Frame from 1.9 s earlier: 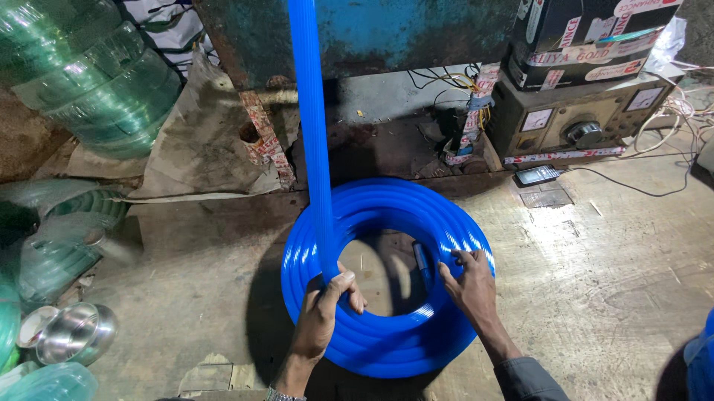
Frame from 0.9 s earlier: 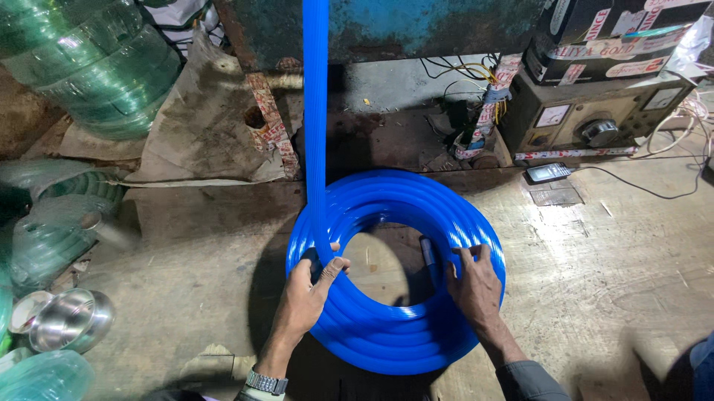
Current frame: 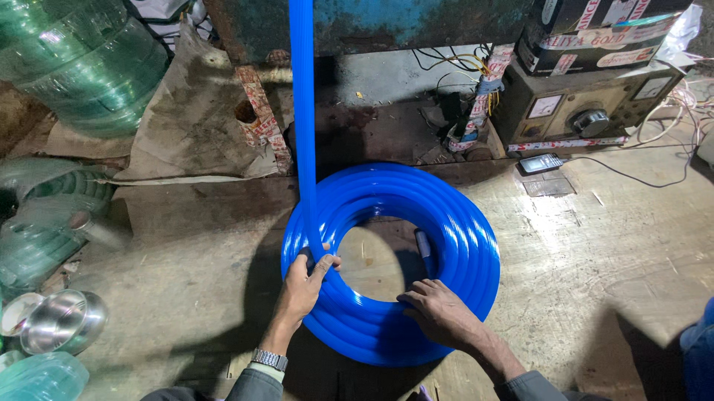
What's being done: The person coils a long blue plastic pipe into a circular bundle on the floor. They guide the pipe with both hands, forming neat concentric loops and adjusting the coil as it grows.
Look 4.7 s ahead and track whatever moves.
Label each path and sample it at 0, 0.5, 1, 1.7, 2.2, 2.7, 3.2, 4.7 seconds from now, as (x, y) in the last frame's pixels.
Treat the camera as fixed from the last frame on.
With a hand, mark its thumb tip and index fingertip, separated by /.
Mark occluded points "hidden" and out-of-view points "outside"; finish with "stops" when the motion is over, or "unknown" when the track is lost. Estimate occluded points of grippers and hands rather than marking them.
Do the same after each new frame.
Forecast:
left hand: (331, 255)/(331, 257) (313, 222)/(300, 221) (323, 220)/(307, 209) (324, 221)/(315, 208) (331, 232)/(316, 210) (332, 230)/(316, 203) (330, 236)/(321, 205) (325, 232)/(331, 222)
right hand: (403, 311)/(397, 300) (405, 311)/(401, 301) (383, 316)/(382, 298) (377, 315)/(363, 293) (402, 312)/(405, 306) (346, 294)/(343, 280) (343, 294)/(342, 283) (443, 118)/(463, 102)

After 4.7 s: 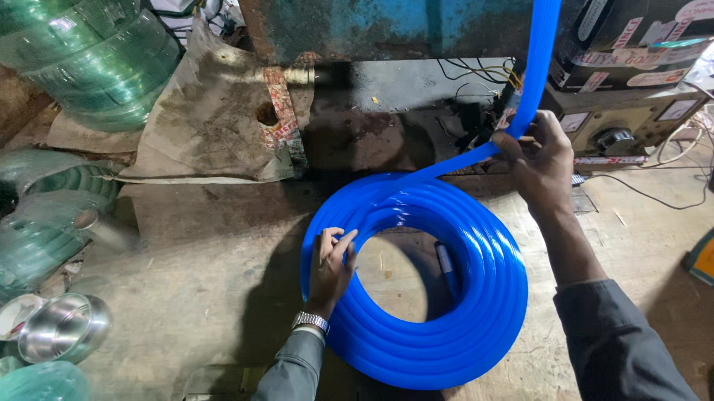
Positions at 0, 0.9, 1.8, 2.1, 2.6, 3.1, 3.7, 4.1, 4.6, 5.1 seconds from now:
long blue plastic pipe coil: (411, 216) (416, 217) (412, 219) (416, 219) (418, 219) (434, 219) (463, 225) (440, 222) (434, 219) (432, 219)
left hand: (350, 244)/(357, 233) (359, 234)/(368, 228) (373, 271)/(374, 272) (384, 295)/(366, 307) (384, 301)/(370, 311) (443, 230)/(441, 212) (527, 194)/(491, 167) (407, 228)/(426, 212) (461, 274)/(457, 283) (479, 283)/(465, 318)
right hand: (490, 132)/(511, 117) (509, 184)/(534, 171) (478, 220)/(499, 211) (484, 229)/(498, 225) (486, 244)/(500, 236) (477, 257)/(497, 247) (470, 267)/(487, 256) (470, 271)/(481, 246) (485, 260)/(478, 252) (486, 264)/(488, 249)

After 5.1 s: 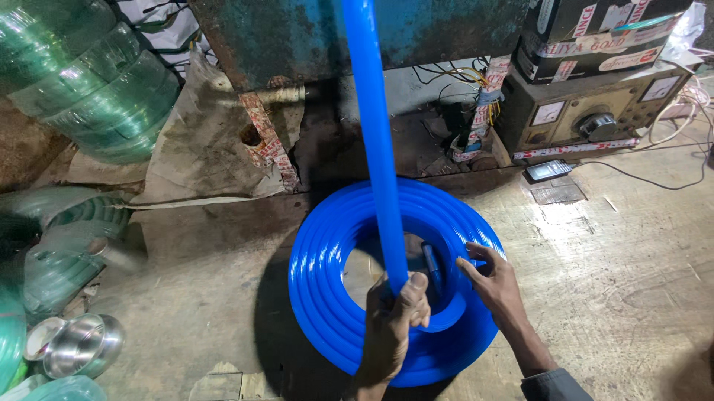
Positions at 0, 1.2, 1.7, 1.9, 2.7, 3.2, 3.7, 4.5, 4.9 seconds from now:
long blue plastic pipe coil: (395, 219) (391, 220) (387, 221) (386, 221) (377, 222) stops
left hand: (423, 276)/(414, 310) (375, 304)/(379, 278) (342, 292)/(346, 284) (335, 283)/(349, 279) (327, 267)/(339, 265) (312, 269)/(323, 280) (318, 267)/(319, 270) (326, 263)/(314, 245) (326, 263)/(307, 240)
right hand: (457, 259)/(463, 244) (452, 265)/(459, 252) (452, 267)/(458, 253) (451, 270)/(457, 253) (415, 322)/(415, 298) (410, 334)/(401, 312) (401, 336)/(396, 312) (387, 336)/(385, 312) (347, 323)/(355, 300)

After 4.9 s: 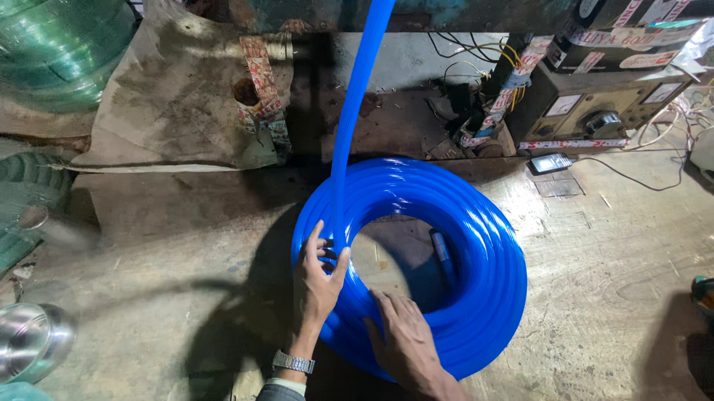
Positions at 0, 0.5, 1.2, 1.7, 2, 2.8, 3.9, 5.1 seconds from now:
long blue plastic pipe coil: (406, 204) (413, 195) (394, 203) (402, 205) (404, 204) (404, 205) (413, 206) (459, 210)
left hand: (346, 251)/(321, 222) (344, 249)/(333, 226) (344, 249)/(341, 231) (344, 250)/(343, 231) (346, 251)/(343, 232) (343, 249)/(343, 231) (345, 259)/(347, 242) (565, 119)/(551, 99)
right hand: (365, 317)/(372, 292) (359, 223)/(359, 196) (420, 31)/(439, 4) (479, 79)/(511, 63) (481, 100)/(513, 86) (481, 140)/(515, 127) (482, 179)/(505, 175) (470, 227)/(498, 222)

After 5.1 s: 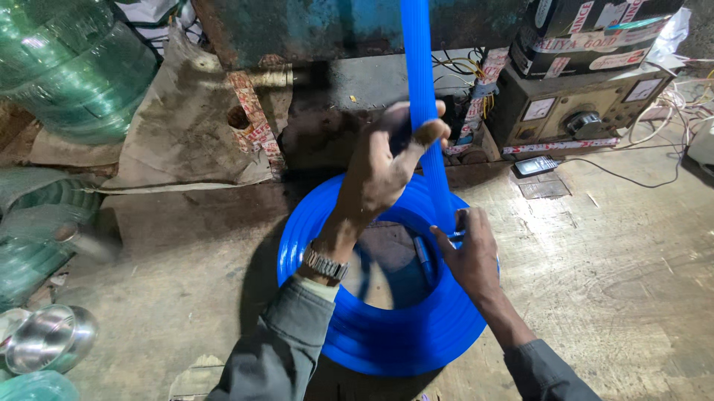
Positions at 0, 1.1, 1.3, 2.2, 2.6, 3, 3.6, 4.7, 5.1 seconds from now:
long blue plastic pipe coil: (404, 212) (397, 208) (398, 208) (397, 214) (397, 212) (400, 211) (395, 212) (388, 213) (386, 214)
left hand: (449, 127)/(447, 111) (412, 201)/(425, 185) (406, 193)/(425, 181) (336, 168)/(370, 170) (360, 209)/(392, 219) (385, 234)/(390, 262) (420, 262)/(411, 296) (395, 286)/(404, 308) (383, 294)/(395, 328)
right hand: (433, 229)/(458, 223) (460, 260)/(446, 240) (450, 263)/(437, 245) (479, 245)/(466, 237) (465, 248)/(460, 246) (462, 249)/(461, 237) (460, 253)/(469, 241) (458, 269)/(462, 246) (456, 283)/(465, 250)

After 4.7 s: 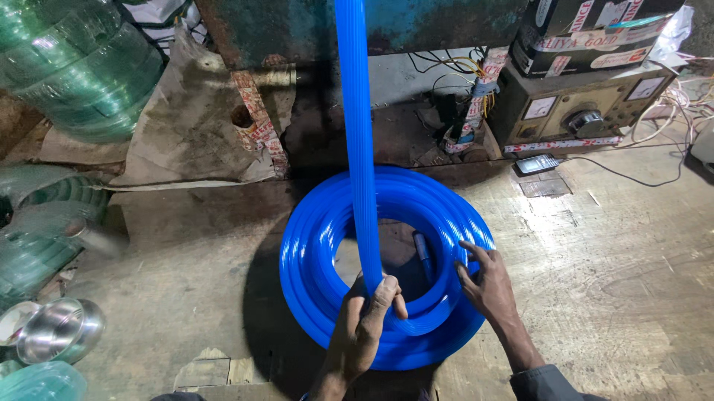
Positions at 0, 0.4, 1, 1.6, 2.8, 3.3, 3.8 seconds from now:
left hand: (390, 278)/(399, 299) (379, 286)/(390, 318) (355, 292)/(371, 322) (339, 288)/(358, 314) (309, 249)/(312, 250) (309, 245)/(312, 250) (305, 251)/(310, 252)
right hand: (456, 264)/(460, 242) (454, 278)/(463, 246) (436, 305)/(461, 267) (411, 334)/(409, 303) (385, 333)/(368, 315) (368, 323)/(354, 304) (350, 319)/(350, 308)

